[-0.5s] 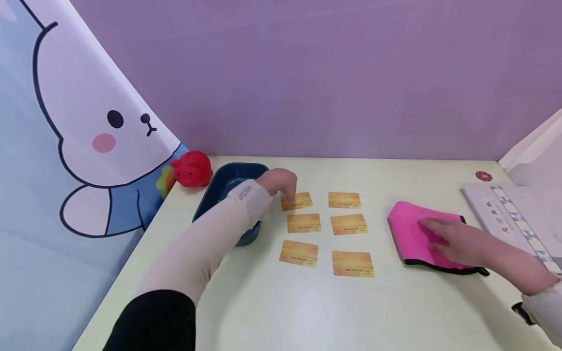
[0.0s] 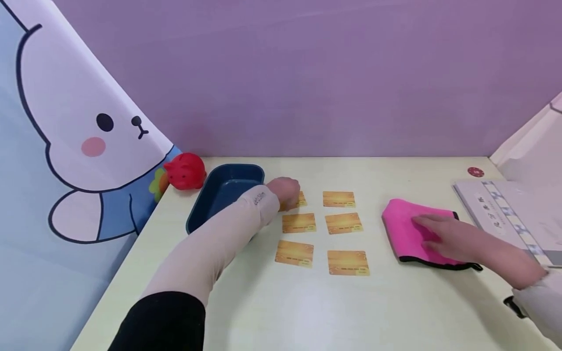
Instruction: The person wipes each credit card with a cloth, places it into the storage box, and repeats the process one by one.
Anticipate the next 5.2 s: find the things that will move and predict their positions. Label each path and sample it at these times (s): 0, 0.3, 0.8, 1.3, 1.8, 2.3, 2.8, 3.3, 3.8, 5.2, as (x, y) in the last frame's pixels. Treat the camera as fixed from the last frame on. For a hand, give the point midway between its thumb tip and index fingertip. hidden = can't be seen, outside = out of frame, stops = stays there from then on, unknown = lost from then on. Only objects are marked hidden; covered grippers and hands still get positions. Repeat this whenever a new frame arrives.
pink cloth with black trim: (416, 234) (416, 233) (412, 229) (420, 197) (411, 147) (354, 161) (335, 165) (335, 161) (360, 152) (343, 162)
gold credit card: (299, 200) (295, 199) (297, 201) (316, 162) (336, 157) (328, 162) (330, 163) (332, 164) (334, 164) hidden
left hand: (286, 205) (285, 205) (291, 202) (314, 163) (323, 150) (328, 158) (324, 166) (323, 160) (326, 158) (326, 166)
right hand: (416, 235) (417, 234) (417, 231) (429, 200) (422, 152) (368, 163) (336, 178) (338, 175) (372, 157) (349, 170)

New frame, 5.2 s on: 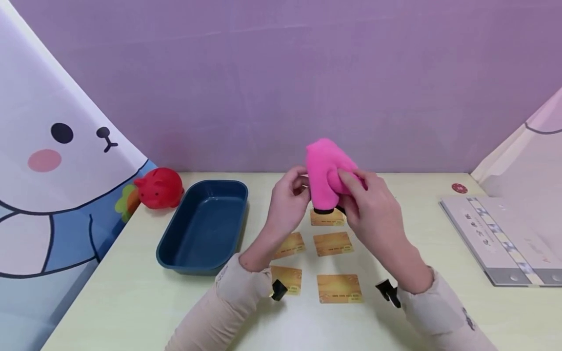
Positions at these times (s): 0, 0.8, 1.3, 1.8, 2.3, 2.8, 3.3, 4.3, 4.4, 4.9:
pink cloth with black trim: (331, 175) (386, 154) (395, 148) (403, 146) (359, 160) (327, 180) (344, 171) (325, 179) stops
gold credit card: hidden (325, 169) (323, 164) (320, 169) (323, 177) (320, 178) (318, 179) hidden hidden hidden
left hand: (313, 180) (305, 165) (307, 170) (306, 174) (314, 172) (315, 183) (314, 175) (312, 182) stops
right hand: (338, 185) (399, 155) (411, 150) (421, 147) (372, 166) (331, 190) (356, 177) (333, 189) stops

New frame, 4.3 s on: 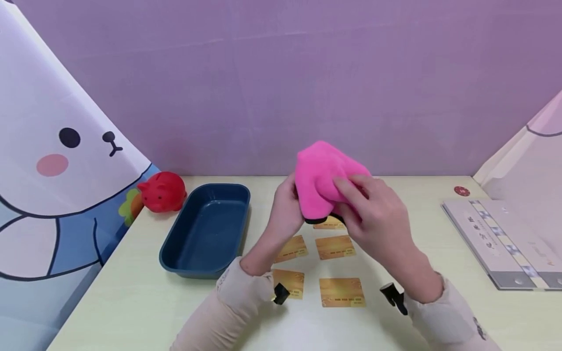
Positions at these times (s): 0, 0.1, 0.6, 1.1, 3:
pink cloth with black trim: (326, 180) (326, 181) (329, 181) (350, 172) hidden
gold credit card: hidden hidden hidden (322, 182) (225, 215)
right hand: (334, 191) (332, 192) (335, 193) (363, 177) unknown

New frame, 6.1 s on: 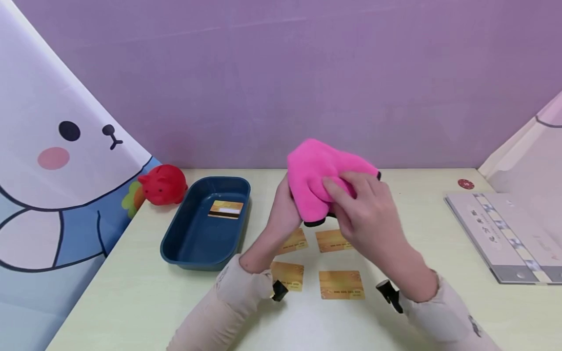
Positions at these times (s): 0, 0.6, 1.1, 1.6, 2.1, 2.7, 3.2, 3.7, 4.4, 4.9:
pink cloth with black trim: (323, 180) (321, 175) (380, 149) (326, 171) (316, 182) (317, 184) (318, 185) (347, 178) (374, 167) (381, 162)
gold credit card: (320, 182) (318, 173) (316, 166) hidden hidden hidden hidden (318, 181) (314, 175) (313, 178)
left hand: (311, 180) (308, 175) (298, 161) (306, 173) (307, 179) (307, 180) (305, 181) (302, 175) (303, 176) (297, 174)
right hand: (326, 189) (330, 186) (396, 153) (348, 176) (322, 196) (323, 196) (326, 197) (359, 181) (390, 168) (398, 163)

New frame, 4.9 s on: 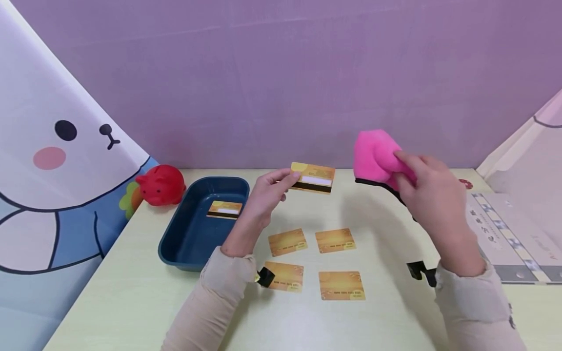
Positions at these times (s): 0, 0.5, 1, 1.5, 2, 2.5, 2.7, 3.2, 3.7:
pink cloth with black trim: (381, 162) (361, 160) (318, 183) (328, 180) (366, 164) (344, 167) (320, 181) (320, 184) hidden
left hand: (297, 174) (300, 169) (310, 182) (311, 182) (303, 171) (305, 175) (307, 183) (310, 187) unknown
right hand: (398, 163) (377, 164) (325, 192) (340, 187) (383, 167) (362, 171) (337, 186) (328, 193) unknown

